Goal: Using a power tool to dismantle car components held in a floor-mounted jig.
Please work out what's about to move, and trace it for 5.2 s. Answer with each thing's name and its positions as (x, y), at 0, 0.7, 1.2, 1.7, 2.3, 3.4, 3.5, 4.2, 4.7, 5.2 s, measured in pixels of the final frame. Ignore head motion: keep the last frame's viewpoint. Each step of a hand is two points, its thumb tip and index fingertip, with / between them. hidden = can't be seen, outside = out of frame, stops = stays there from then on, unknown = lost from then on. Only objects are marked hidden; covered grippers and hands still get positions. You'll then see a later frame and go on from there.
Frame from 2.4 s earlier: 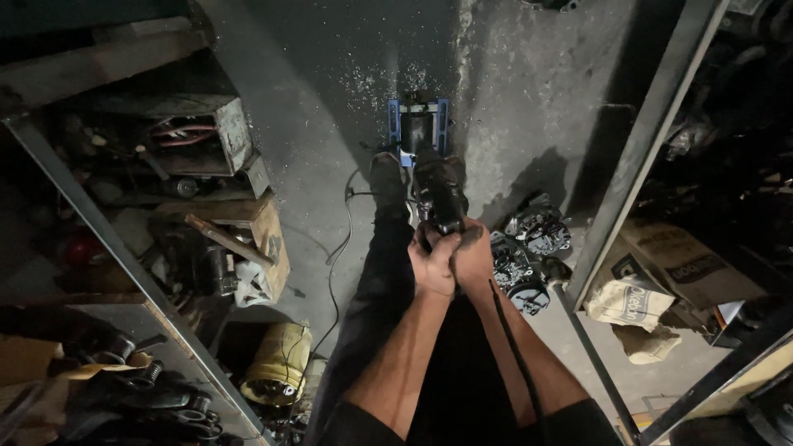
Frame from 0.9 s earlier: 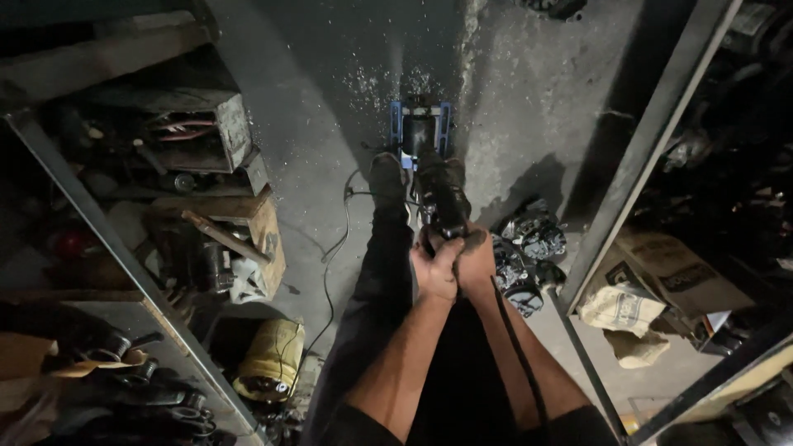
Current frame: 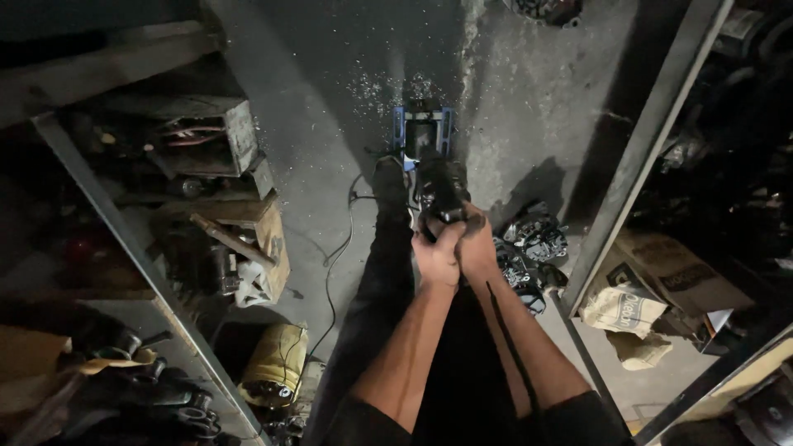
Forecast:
black corded power drill: (441, 198) (431, 178) (434, 195) (434, 199) (433, 198) (443, 196) stops
left hand: (457, 225)/(449, 213) (464, 216)/(442, 199) (468, 227)/(447, 207) (460, 227)/(455, 214) (457, 229)/(452, 215) (456, 225)/(458, 218) stops
right hand: (440, 220)/(449, 213) (473, 211)/(471, 202) (465, 224)/(455, 220) (449, 222)/(445, 229) (437, 229)/(436, 229) (449, 225)/(449, 227) stops

